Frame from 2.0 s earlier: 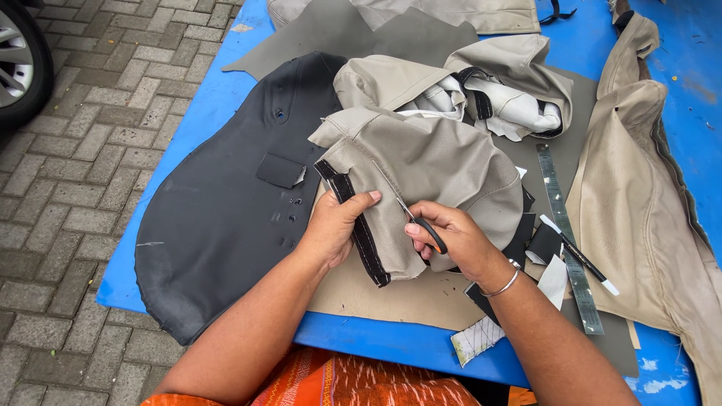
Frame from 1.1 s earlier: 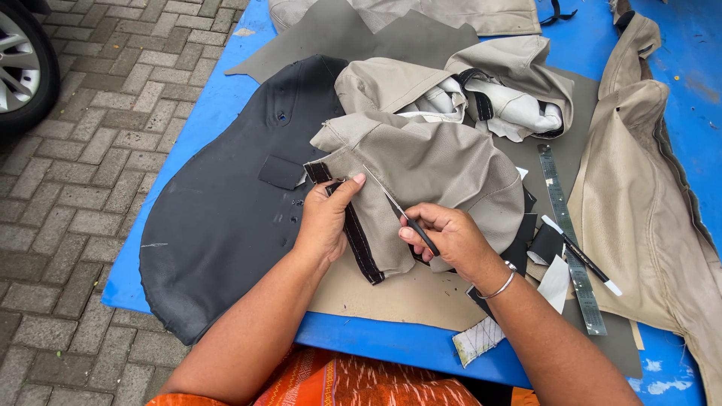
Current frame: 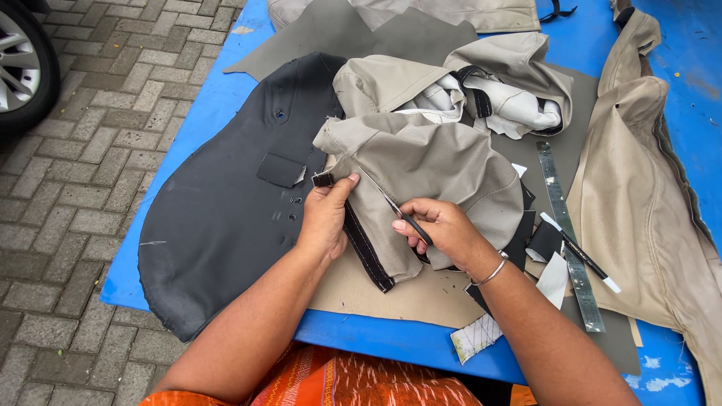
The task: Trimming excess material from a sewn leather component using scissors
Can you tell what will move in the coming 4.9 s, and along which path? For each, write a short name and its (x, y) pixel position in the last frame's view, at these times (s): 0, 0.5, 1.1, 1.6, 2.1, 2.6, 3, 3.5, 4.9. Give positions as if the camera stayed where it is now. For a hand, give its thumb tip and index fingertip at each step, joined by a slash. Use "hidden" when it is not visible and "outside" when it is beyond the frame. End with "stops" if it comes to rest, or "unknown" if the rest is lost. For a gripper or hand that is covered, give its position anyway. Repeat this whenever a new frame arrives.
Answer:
black and orange scissors: (398, 211) (398, 209) (396, 209) (402, 206) (401, 204) (402, 206) (402, 206) (407, 205) (429, 218)
small beige leather piece with black strip: (370, 231) (374, 233) (372, 232) (375, 236) (381, 243) (385, 252) (386, 257) (387, 257) (350, 228)
left hand: (360, 168)/(356, 173) (360, 175)/(356, 177) (352, 170)/(346, 169) (362, 175)/(354, 176) (373, 186)/(367, 183) (382, 193)/(377, 191) (387, 198)/(382, 196) (386, 196)/(383, 191) (392, 200)/(383, 180)
right hand: (396, 226)/(394, 221) (396, 225)/(393, 215) (394, 226)/(391, 216) (401, 220)/(397, 212) (404, 214)/(407, 218) (403, 216)/(412, 222) (401, 219)/(410, 224) (400, 214)/(407, 216) (421, 228)/(416, 221)

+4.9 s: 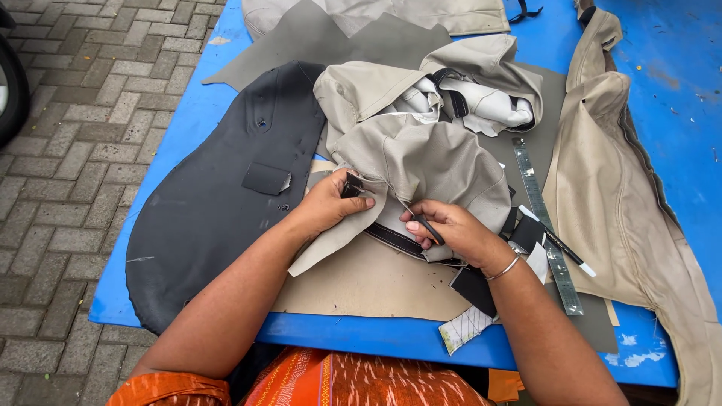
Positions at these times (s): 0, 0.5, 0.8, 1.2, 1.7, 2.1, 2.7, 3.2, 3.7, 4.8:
black and orange scissors: (414, 217) (415, 224) (411, 226) (416, 238) (411, 233) (411, 232) (408, 234) (407, 235) (409, 233) (426, 230)
small beige leather piece with black strip: (338, 231) (335, 237) (329, 243) (328, 242) (329, 240) (331, 239) (325, 240) (324, 241) (329, 241) (332, 247)
left hand: (378, 202)/(368, 182) (367, 207)/(349, 182) (366, 205)/(370, 191) (355, 202)/(375, 176) (351, 201)/(361, 180) (356, 207)/(364, 183) (344, 211)/(361, 192) (343, 209)/(361, 190) (347, 207)/(358, 185) (360, 212)/(366, 181)
right hand: (407, 227)/(402, 220) (409, 236)/(411, 228) (404, 236)/(408, 227) (423, 251)/(417, 231) (409, 248)/(411, 245) (407, 251)/(410, 246) (410, 254)/(411, 246) (407, 254)/(409, 245) (410, 249)/(406, 241) (427, 247)/(420, 243)

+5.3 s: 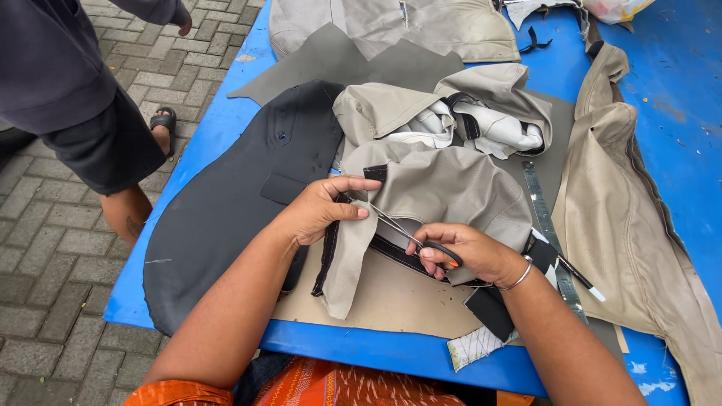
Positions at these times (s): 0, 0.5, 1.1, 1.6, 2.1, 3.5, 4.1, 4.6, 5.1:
black and orange scissors: (419, 241) (412, 241) (412, 242) (414, 242) (411, 243) (480, 195) (486, 196) (427, 219) (453, 190)
small beige leather piece with black strip: (345, 255) (349, 253) (348, 260) (350, 257) (351, 271) (432, 232) (415, 209) (386, 239) (378, 194)
left hand: (369, 218)/(375, 184) (369, 216)/(374, 182) (372, 221)/(381, 183) (374, 221)/(381, 185) (381, 240)/(391, 202) (384, 284)/(414, 261) (394, 237)/(398, 217) (378, 220)/(394, 199) (384, 205)/(382, 182)
right hand: (419, 255)/(410, 252) (414, 258)/(401, 248) (414, 258)/(402, 250) (417, 258)/(404, 248) (415, 253)/(402, 249) (447, 221)/(465, 188) (458, 199)/(488, 181) (416, 245)/(424, 211) (441, 206)/(461, 192)

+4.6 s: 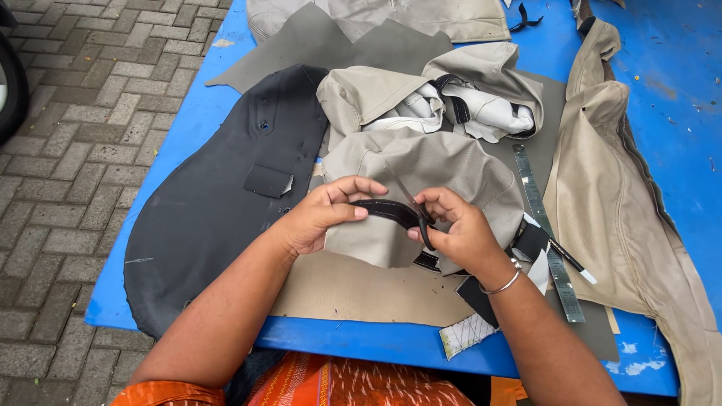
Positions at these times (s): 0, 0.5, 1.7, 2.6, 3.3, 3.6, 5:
black and orange scissors: (416, 209) (443, 177) (431, 182) (426, 195) (424, 190) (429, 199) (416, 210)
small beige leather piece with black strip: (375, 231) (366, 184) (396, 206) (365, 182) (366, 178) (366, 144) (365, 174)
left hand: (366, 212)/(382, 189) (372, 196)/(370, 172) (395, 220)/(400, 187) (373, 201)/(366, 166) (376, 201)/(368, 161) (379, 157)/(357, 120) (376, 191)/(361, 157)
right hand: (406, 236)/(413, 200) (431, 194)/(452, 179) (422, 203)/(421, 206) (421, 221)/(435, 195) (429, 224)/(424, 193) (425, 216)/(416, 206) (413, 224)/(405, 219)

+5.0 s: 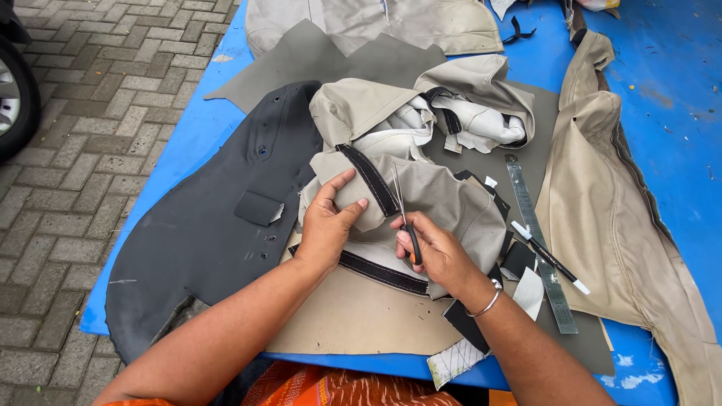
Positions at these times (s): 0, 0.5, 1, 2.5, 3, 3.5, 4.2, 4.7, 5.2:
small beige leather piece with black strip: (353, 184) (361, 158) (376, 164) (369, 172) (375, 175) (375, 178) (379, 186) (383, 180) (371, 177)
left hand: (364, 201)/(350, 167) (369, 176)/(357, 144) (389, 181)/(379, 148) (381, 197)/(369, 148) (385, 200)/(373, 152) (392, 207)/(380, 161) (391, 217)/(379, 181) (395, 223)/(385, 187) (373, 182)/(374, 172)

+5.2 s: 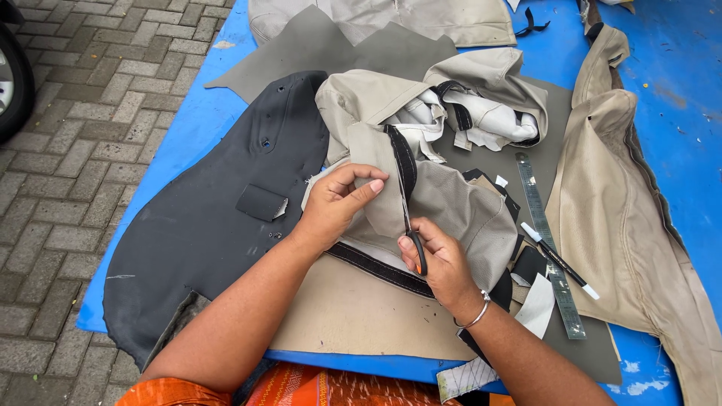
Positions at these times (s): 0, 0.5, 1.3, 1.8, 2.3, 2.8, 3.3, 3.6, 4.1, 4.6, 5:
small beige leather piece with black strip: (380, 176) (377, 177) (383, 183) (385, 184) (385, 185) (384, 186) (383, 187) (379, 182) (380, 187) (382, 188) (386, 194)
left hand: (382, 181)/(384, 170) (383, 193)/(381, 173) (387, 201)/(386, 179) (387, 200)/(388, 178) (389, 196)/(383, 178) (388, 197)/(383, 179) (390, 197)/(384, 180) (381, 190)/(375, 172) (385, 194)/(380, 177) (392, 201)/(387, 181) (398, 206)/(393, 186)

